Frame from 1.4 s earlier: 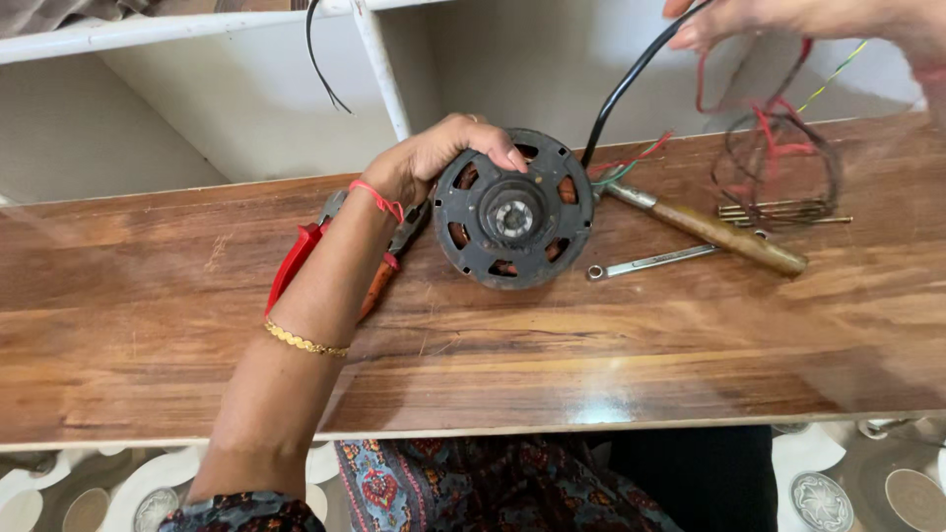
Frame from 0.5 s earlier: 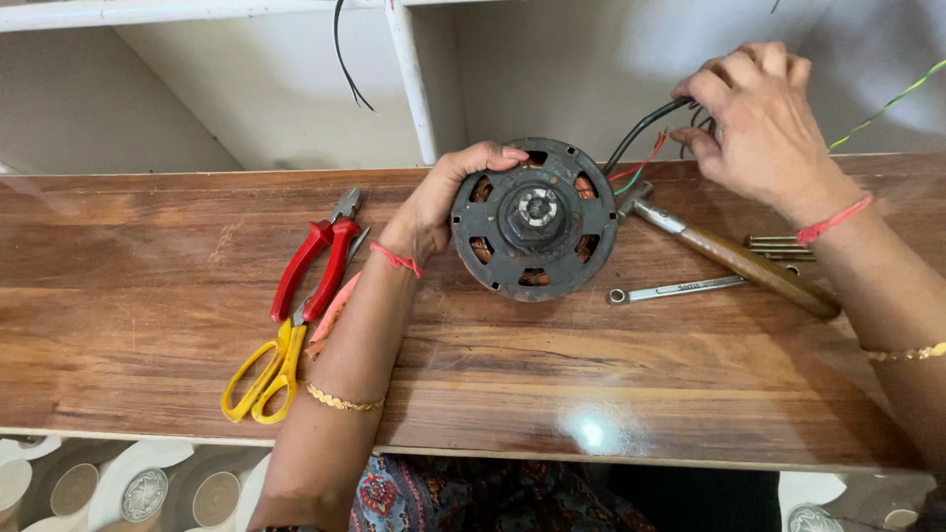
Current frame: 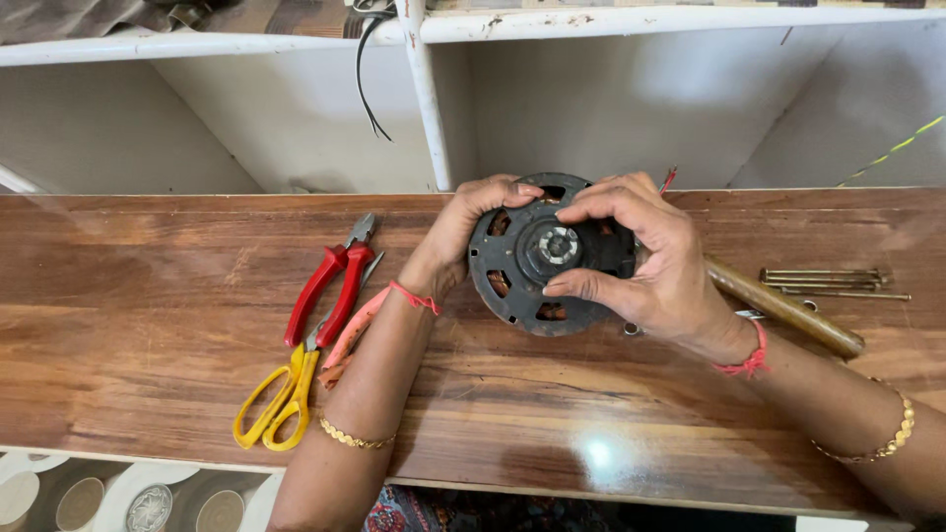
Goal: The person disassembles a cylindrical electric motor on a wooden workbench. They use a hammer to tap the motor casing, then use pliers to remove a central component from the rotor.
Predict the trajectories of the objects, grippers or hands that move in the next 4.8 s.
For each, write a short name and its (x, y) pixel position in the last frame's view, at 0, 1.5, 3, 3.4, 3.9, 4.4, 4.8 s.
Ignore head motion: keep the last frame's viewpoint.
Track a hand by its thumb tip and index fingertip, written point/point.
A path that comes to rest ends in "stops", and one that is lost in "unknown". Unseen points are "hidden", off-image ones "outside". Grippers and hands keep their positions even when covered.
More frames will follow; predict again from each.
dark cylindrical electric motor: (551, 254) (557, 256) (572, 255) (571, 250) (574, 238) (578, 237) (572, 248)
left hand: (521, 192)/(539, 192) (521, 191)/(537, 187) (575, 278)/(576, 232) (592, 273)/(580, 220) (594, 270)/(577, 188) (586, 275)/(591, 203) (582, 278)/(588, 206)
right hand: (550, 293)/(566, 228) (560, 282)/(564, 234) (581, 279)/(591, 231) (593, 253)/(593, 226) (658, 198)/(606, 193) (605, 252)/(591, 210) (611, 257)/(589, 221)

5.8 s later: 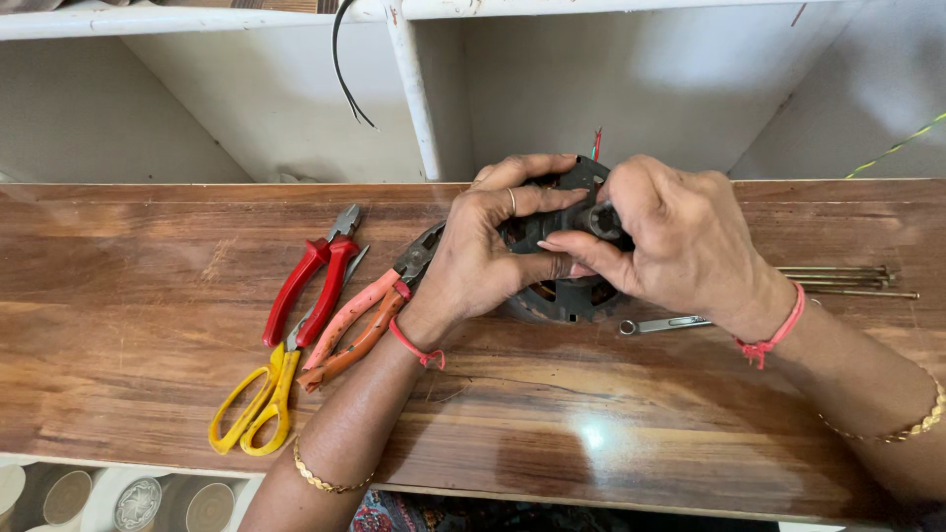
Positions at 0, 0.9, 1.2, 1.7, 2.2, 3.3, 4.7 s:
left hand: (576, 270)/(582, 196) (580, 269)/(580, 197) (577, 271)/(580, 196) (572, 277)/(579, 204) (580, 281)/(578, 204) (575, 280)/(576, 205) (499, 222)/(534, 153)
right hand: (554, 252)/(629, 217) (573, 268)/(623, 220) (562, 254)/(639, 225) (563, 277)/(617, 230) (587, 319)/(635, 231) (594, 311)/(618, 239) (602, 304)/(621, 236)

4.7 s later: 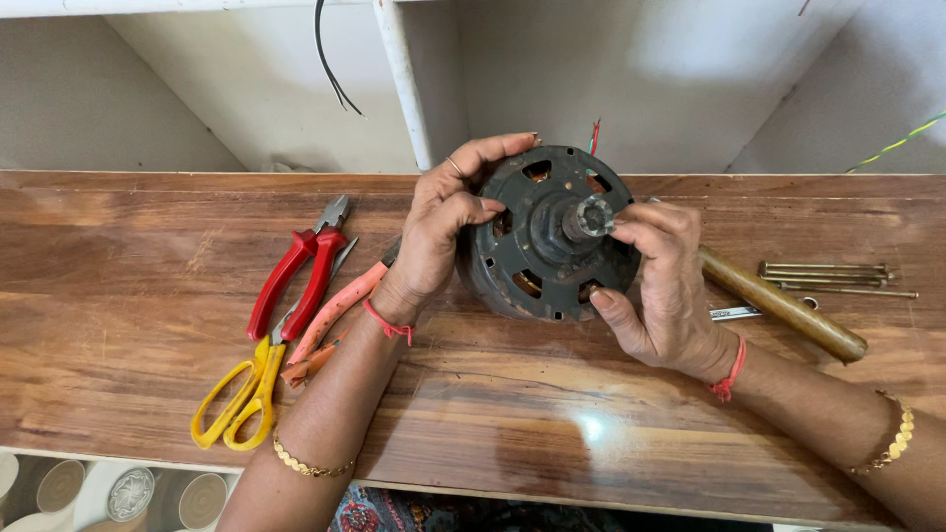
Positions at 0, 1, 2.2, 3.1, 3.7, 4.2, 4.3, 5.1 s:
dark cylindrical electric motor: (554, 233) (545, 238) (575, 267) (560, 244) (558, 242) (556, 234) stops
red-handled cutting pliers: (306, 262) (281, 269) (663, 292) (685, 214) (677, 257) (666, 282) (666, 281) (682, 261)
left hand: (487, 212)/(524, 142) (340, 210)/(331, 203) (632, 335)/(643, 168) (568, 299)/(590, 198) (570, 294)/(582, 209) (600, 261)/(571, 191) (598, 261)/(570, 193) (603, 264)/(577, 189)
right hand: (591, 297)/(612, 228) (582, 306)/(602, 240) (668, 343)/(665, 295) (714, 228)/(731, 199) (704, 308)/(721, 245) (667, 380)/(694, 290) (667, 381)/(695, 291) (708, 343)/(717, 273)

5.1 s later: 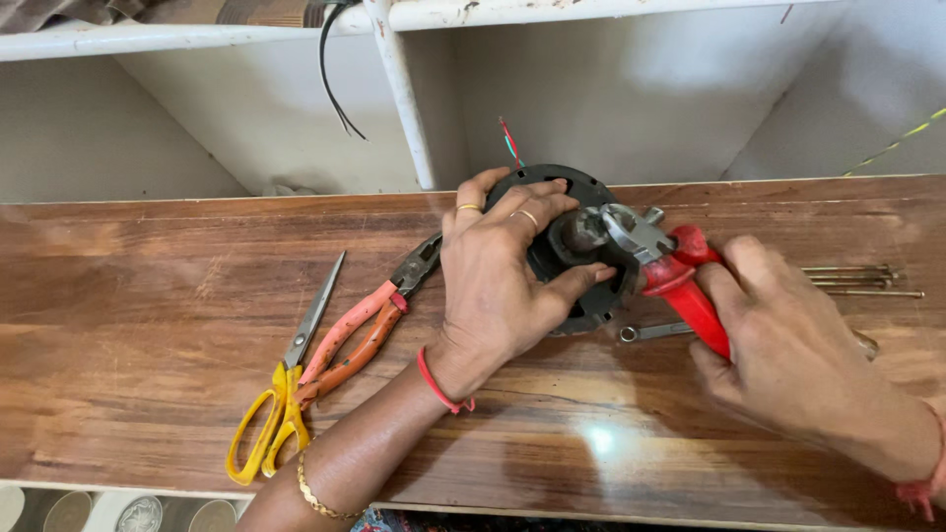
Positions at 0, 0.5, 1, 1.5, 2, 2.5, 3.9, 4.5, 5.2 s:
red-handled cutting pliers: (677, 266) (647, 178) (721, 303) (658, 336) stops
left hand: (599, 273)/(571, 201) (595, 290)/(583, 215) (601, 285)/(591, 214) (585, 281)/(579, 228) (574, 282)/(571, 209) (576, 288)/(541, 139) (580, 288)/(541, 139) (563, 284)/(541, 139) (564, 276)/(532, 121)
right hand: (707, 345)/(712, 277) (721, 229)/(703, 180) (752, 350)/(737, 298) (680, 387)/(677, 331) (542, 265)/(596, 227) (571, 301)/(556, 222) (536, 285)/(610, 230) (542, 269)/(582, 230) (526, 262)/(600, 226)

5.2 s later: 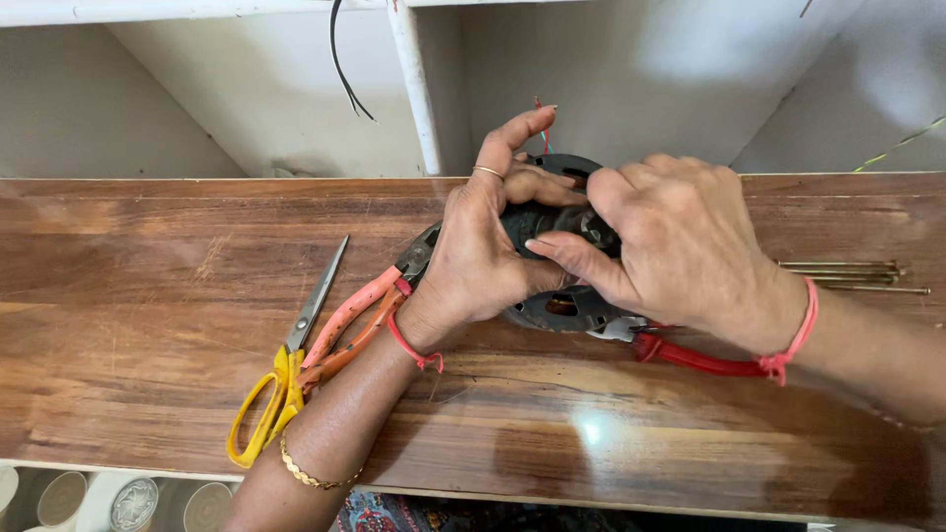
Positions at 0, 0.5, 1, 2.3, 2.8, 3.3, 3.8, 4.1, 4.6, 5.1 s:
dark cylindrical electric motor: (568, 241) (568, 242) (567, 238) (577, 241) (583, 264) (567, 257) (572, 249) (569, 251) (561, 246) (559, 249)
orange and pink pliers: (377, 299) (377, 299) (377, 299) (377, 299) (377, 299) (377, 299) (377, 299) (377, 299) (377, 299) (407, 275)
left hand: (575, 268)/(546, 106) (585, 275)/(558, 128) (579, 264)/(546, 118) (590, 273)/(583, 145) (639, 269)/(663, 164) (727, 273)/(731, 272) (741, 195)/(764, 144) (746, 190)/(745, 138) (453, 202)/(435, 161) (407, 286)/(401, 224)
right hand: (537, 253)/(614, 217) (558, 223)/(593, 213) (541, 224)/(590, 203) (686, 196)/(647, 203) (558, 341)/(618, 208) (555, 350)/(601, 248) (560, 351)/(614, 204) (559, 350)/(612, 206) (563, 330)/(619, 195) (558, 338)/(617, 200)

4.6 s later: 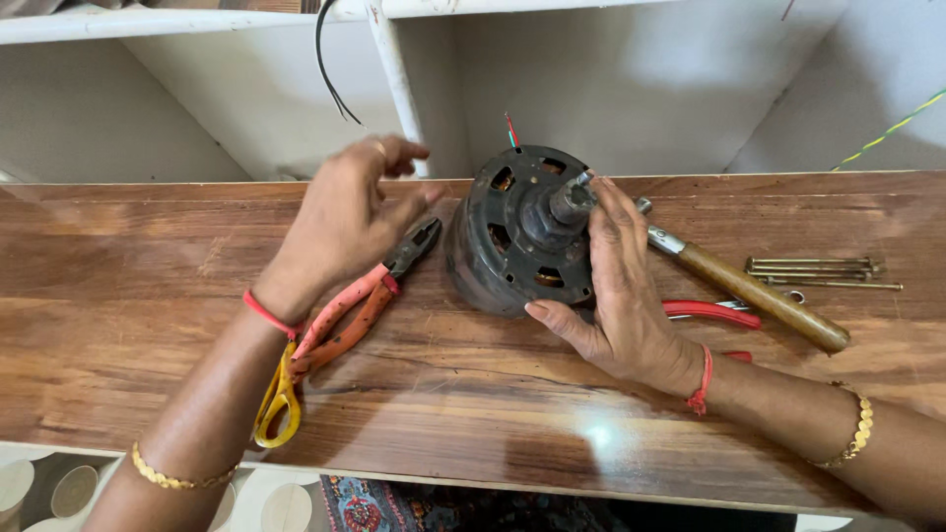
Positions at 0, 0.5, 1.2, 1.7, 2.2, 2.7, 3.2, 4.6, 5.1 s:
dark cylindrical electric motor: (528, 232) (524, 234) (542, 226) (528, 210) (529, 228) (527, 250) stops
orange and pink pliers: (370, 291) (394, 263) (441, 312) (624, 338) (899, 71) (707, 23) (679, 19) (677, 44) (704, 64)
left hand: (432, 191)/(417, 153) (397, 275)/(392, 216) (406, 212)/(403, 174) (523, 245)/(514, 210) (528, 238)/(524, 135) (616, 96)/(643, 69) (648, 22)/(679, 31) outside/(723, 4) (694, 27)/(729, 58)
right hand: (531, 313)/(585, 186) (526, 320)/(581, 190) (534, 332)/(629, 182) (625, 527)/(648, 439) outside outside outside outside outside

